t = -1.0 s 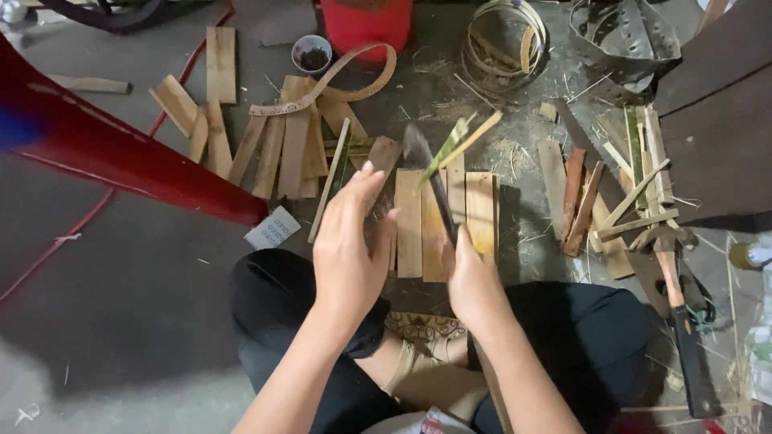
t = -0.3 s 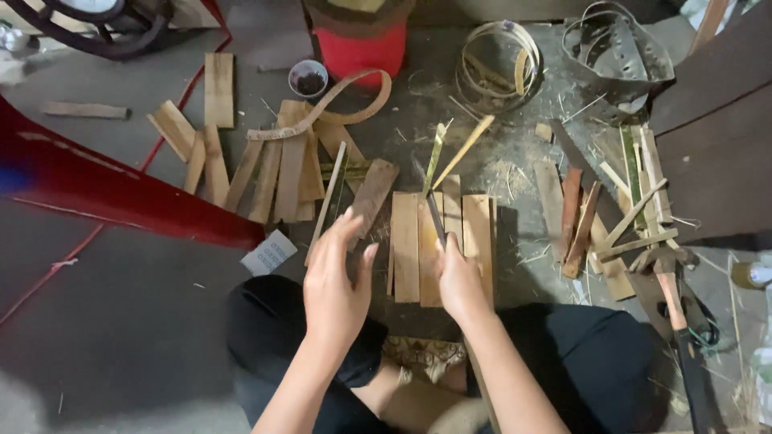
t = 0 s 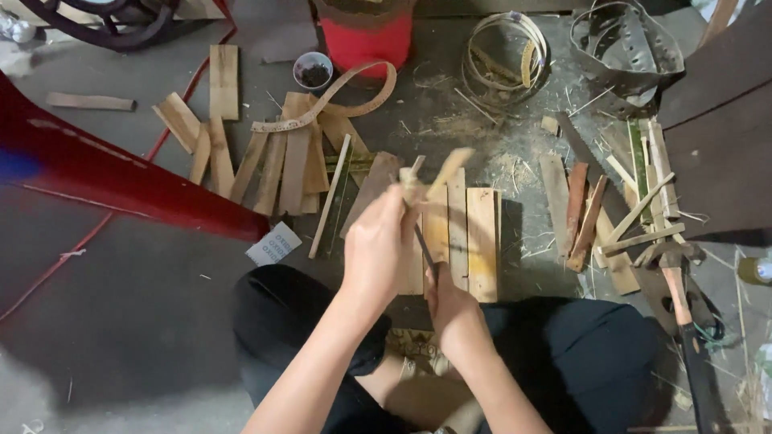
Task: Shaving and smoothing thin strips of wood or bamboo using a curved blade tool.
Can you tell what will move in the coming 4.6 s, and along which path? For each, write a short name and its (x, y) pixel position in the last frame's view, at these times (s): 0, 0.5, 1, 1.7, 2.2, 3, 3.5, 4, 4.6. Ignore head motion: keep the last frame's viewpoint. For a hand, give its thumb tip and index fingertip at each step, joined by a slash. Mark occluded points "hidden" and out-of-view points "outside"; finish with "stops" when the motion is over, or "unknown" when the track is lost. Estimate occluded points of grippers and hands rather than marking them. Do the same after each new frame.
curved billhook with wooden handle: (432, 268) (467, 275) (460, 254) (456, 268) (450, 317) (458, 321) (451, 332) stops
thin bamboo strip: (409, 193) (450, 159) (452, 153) (444, 166) (299, 250) (89, 383) (223, 340) (222, 313) (403, 346)
narrow bamboo sliver: (444, 176) (479, 144) (488, 140) (465, 157) (430, 241) (316, 304) (326, 345) (458, 320) hidden
left hand: (413, 210)/(409, 188) (457, 171)/(452, 175) (463, 170)/(457, 145) (448, 157)/(447, 160) (300, 243)/(312, 238) (76, 373)/(109, 342) (182, 342)/(213, 326) (197, 308)/(206, 308) (390, 316)/(397, 318)
right hand: (435, 287)/(433, 281) (461, 288)/(468, 256) (460, 258)/(454, 245) (453, 262)/(452, 244) (455, 339)/(448, 318) (454, 348)/(473, 307) (360, 325)/(336, 301) (478, 350)/(486, 375) (465, 352)/(448, 332)

